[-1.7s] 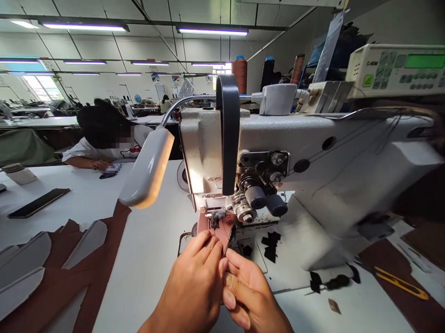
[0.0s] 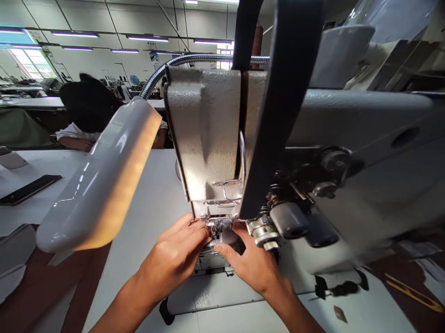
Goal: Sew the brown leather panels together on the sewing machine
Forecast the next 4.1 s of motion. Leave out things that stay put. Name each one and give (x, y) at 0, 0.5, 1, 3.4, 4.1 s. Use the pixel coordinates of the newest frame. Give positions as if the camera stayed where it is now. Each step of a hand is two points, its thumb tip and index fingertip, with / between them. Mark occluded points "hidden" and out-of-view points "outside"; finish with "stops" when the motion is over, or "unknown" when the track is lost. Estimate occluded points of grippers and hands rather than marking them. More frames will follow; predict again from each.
brown leather panel: (35, 285) (35, 285) (35, 285) (223, 283) (224, 292)
left hand: (204, 236)/(213, 240) (204, 236)/(213, 245) (200, 242)/(212, 250) (209, 243)/(205, 243) (205, 242)/(204, 240)
right hand: (222, 242)/(222, 229) (217, 243)/(219, 227) (217, 244)/(220, 232) (231, 233)/(226, 221) (233, 224)/(233, 224)

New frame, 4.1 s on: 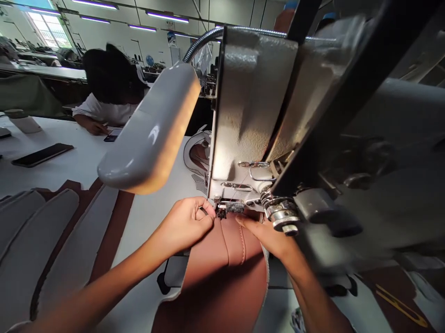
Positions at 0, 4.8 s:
brown leather panel: (219, 273) (234, 252)
left hand: (211, 223)/(209, 221) (230, 268)/(230, 283)

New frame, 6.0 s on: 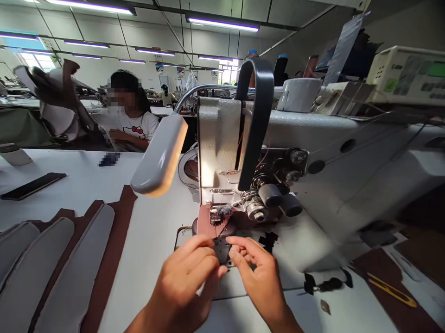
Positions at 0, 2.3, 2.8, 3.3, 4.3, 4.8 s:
brown leather panel: (211, 220) (214, 218) (215, 219) (219, 222) (248, 226) (248, 226)
brown leather panel: (87, 268) (87, 268) (87, 268) (87, 268) (130, 303) outside
left hand: (217, 261)/(223, 268) (202, 223)/(212, 230) (202, 226)/(211, 233) (206, 221)/(211, 228) (125, 259)/(121, 250) unknown

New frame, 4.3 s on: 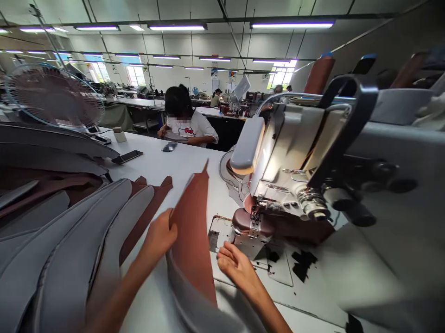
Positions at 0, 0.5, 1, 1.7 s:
brown leather panel: (191, 245) (230, 293) (298, 294) (288, 245)
right hand: (221, 257)/(221, 244) (248, 298)/(233, 302) unknown

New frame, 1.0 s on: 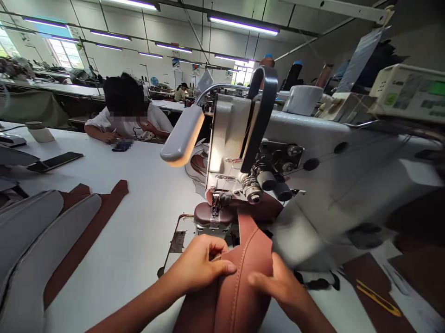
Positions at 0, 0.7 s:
brown leather panel: (233, 282) (227, 237)
left hand: (235, 269)/(221, 270) (217, 218)/(207, 217)

